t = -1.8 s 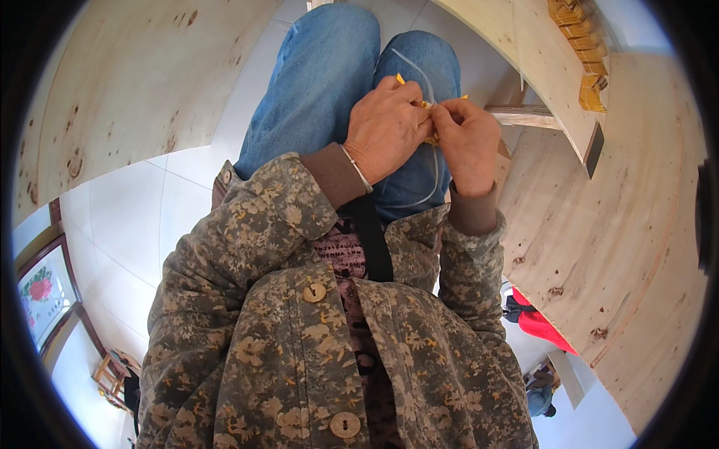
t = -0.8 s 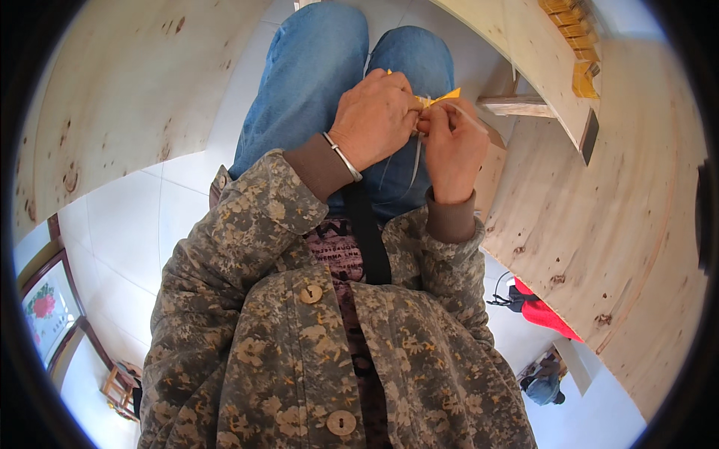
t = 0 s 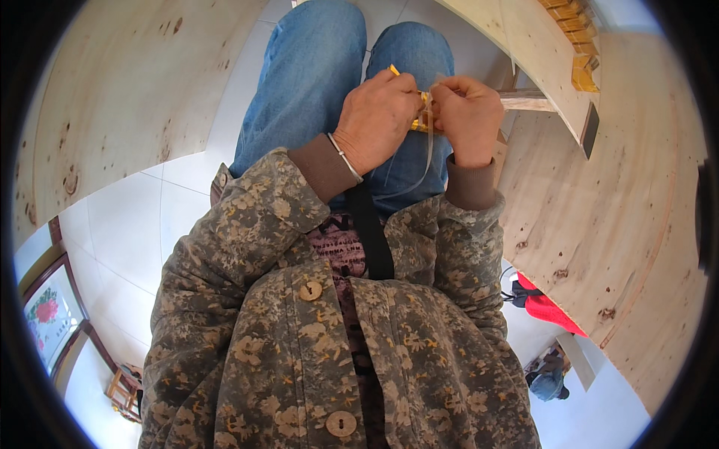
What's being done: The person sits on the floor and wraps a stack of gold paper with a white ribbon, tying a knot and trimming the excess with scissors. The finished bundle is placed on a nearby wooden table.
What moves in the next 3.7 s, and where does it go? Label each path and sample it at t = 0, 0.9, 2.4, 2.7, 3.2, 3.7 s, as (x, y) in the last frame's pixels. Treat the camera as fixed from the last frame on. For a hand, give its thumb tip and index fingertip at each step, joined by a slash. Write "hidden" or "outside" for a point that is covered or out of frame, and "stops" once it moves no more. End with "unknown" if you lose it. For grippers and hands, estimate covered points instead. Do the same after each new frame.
stack of folded gold paper: (421, 110) (420, 104) (442, 113) (437, 111) stops
white ribbon: (429, 109) (430, 102) (449, 104) (436, 101) (440, 97) (437, 92)
left hand: (411, 109)/(413, 107) (408, 103)/(409, 99) (441, 112)/(425, 114) (431, 109)/(416, 109) (423, 95)/(427, 89) (425, 111)/(431, 102)
right hand: (438, 86)/(436, 87) (428, 100)/(430, 102) (456, 103)/(455, 107) (444, 100)/(445, 102) (447, 103)/(448, 107) (447, 104)/(448, 107)

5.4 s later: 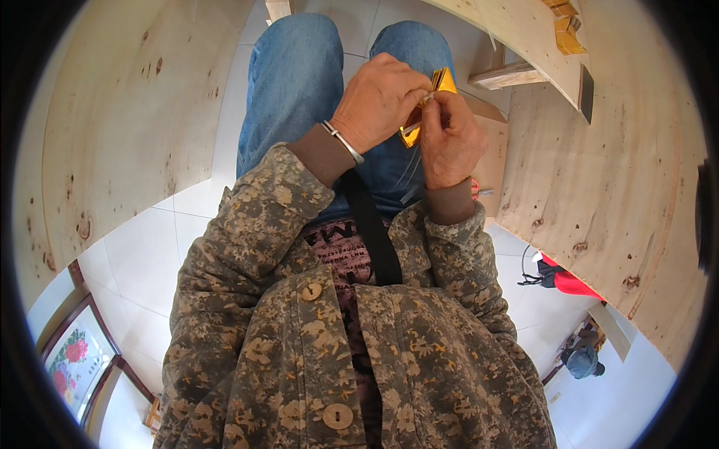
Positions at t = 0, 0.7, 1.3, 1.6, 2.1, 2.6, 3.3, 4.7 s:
left hand: (425, 92)/(424, 86) (427, 87)/(421, 92) (421, 80)/(421, 76) (423, 78)/(419, 72) (416, 75)/(406, 72) (413, 71)/(403, 69) (417, 80)/(404, 78) (422, 77)/(413, 73)
right hand: (430, 100)/(434, 98) (423, 100)/(435, 98) (433, 97)/(436, 101) (434, 102)/(437, 106) (431, 111)/(434, 110) (431, 119)/(433, 118) (430, 120)/(432, 118) (428, 133)/(433, 131)

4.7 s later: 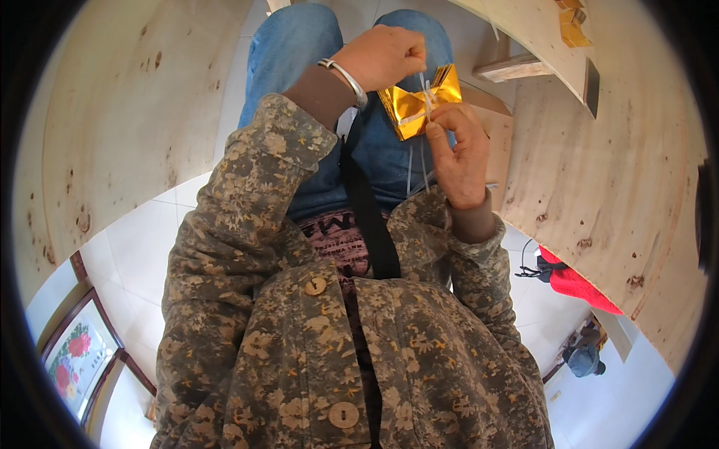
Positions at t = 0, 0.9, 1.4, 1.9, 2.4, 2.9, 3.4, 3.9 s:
left hand: (423, 67)/(413, 63) (416, 76)/(406, 67) (413, 72)/(402, 65) (412, 73)/(403, 64) (413, 80)/(413, 72) (415, 83)/(417, 75) (413, 90)/(414, 82) (404, 110)/(408, 104)
right hand: (429, 123)/(433, 121) (428, 129)/(432, 125) (431, 132)/(430, 124) (426, 122)/(424, 99) (418, 138)/(426, 111) (430, 128)/(432, 121) (426, 120)/(426, 104) (424, 108)/(425, 102)

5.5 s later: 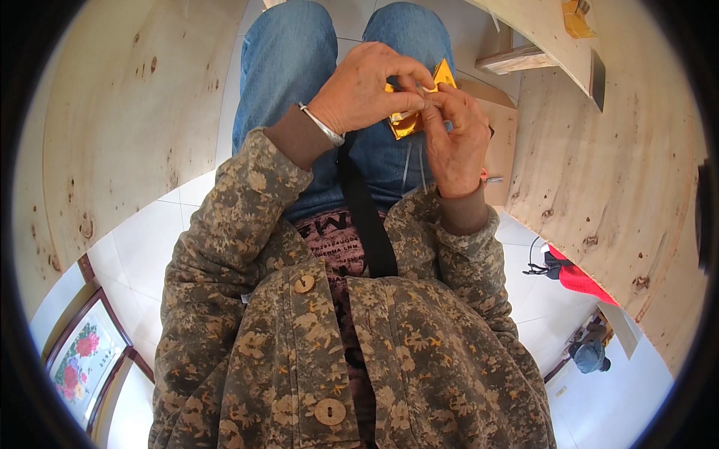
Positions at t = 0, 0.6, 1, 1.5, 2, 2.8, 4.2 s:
left hand: (421, 102)/(423, 88) (414, 99)/(420, 91) (410, 90)/(418, 85) (408, 93)/(412, 94) (411, 97)/(415, 92) (409, 93)/(417, 85) (416, 96)/(418, 88)

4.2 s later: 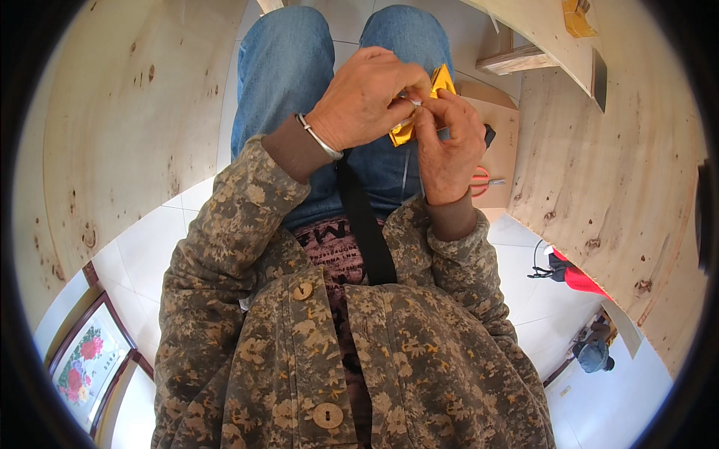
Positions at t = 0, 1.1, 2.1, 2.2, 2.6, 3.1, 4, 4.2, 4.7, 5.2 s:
left hand: (414, 102)/(416, 94) (419, 83)/(422, 60) (416, 77)/(407, 61) (416, 77)/(407, 62) (427, 87)/(422, 75) (425, 85)/(422, 77) (421, 88)/(421, 82) (419, 85)/(415, 75) (412, 56)/(402, 47) (414, 51)/(406, 40)
right hand: (421, 108)/(425, 104) (422, 112)/(425, 106) (422, 113)/(427, 102) (422, 113)/(426, 101) (421, 113)/(425, 102) (419, 114)/(424, 105) (417, 115)/(419, 109) (419, 116)/(420, 106) (419, 125)/(425, 99) (419, 137)/(423, 135)

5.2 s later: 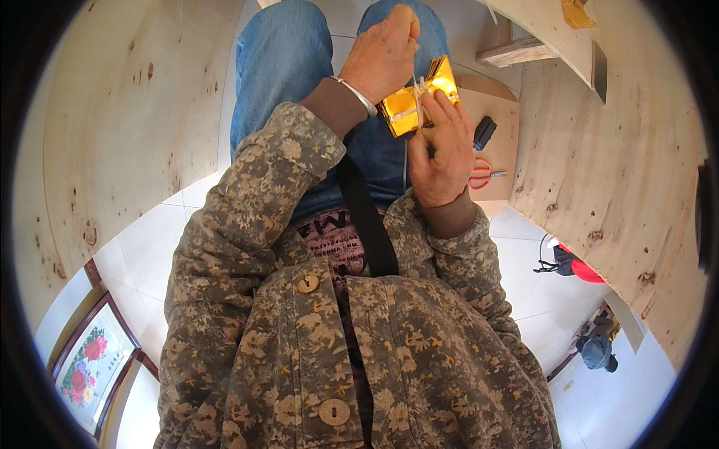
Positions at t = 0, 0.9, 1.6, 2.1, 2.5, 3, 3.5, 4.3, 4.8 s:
stack of folded gold paper: (419, 100) (417, 99) (413, 96) (417, 94) (415, 93) (443, 61) (415, 69) (416, 72) (415, 76)
white ribbon: (419, 98) (415, 98) (415, 96) (415, 90) (412, 84) (438, 63) (417, 73) (415, 76) (421, 75)
left hand: (412, 43)/(404, 32) (377, 58)/(343, 43) (381, 84)/(380, 81) (363, 72)/(383, 64) (353, 65)/(378, 53) (398, 109)/(392, 97) (406, 111)/(405, 109) (406, 108)/(402, 104) (384, 92)/(384, 100)
right hand: (419, 127)/(423, 125) (453, 128)/(461, 112) (456, 93)/(446, 86) (455, 97)/(438, 82) (453, 110)/(443, 79) (431, 120)/(471, 81) (404, 130)/(450, 86) (402, 132)/(444, 90) (419, 126)/(455, 93)

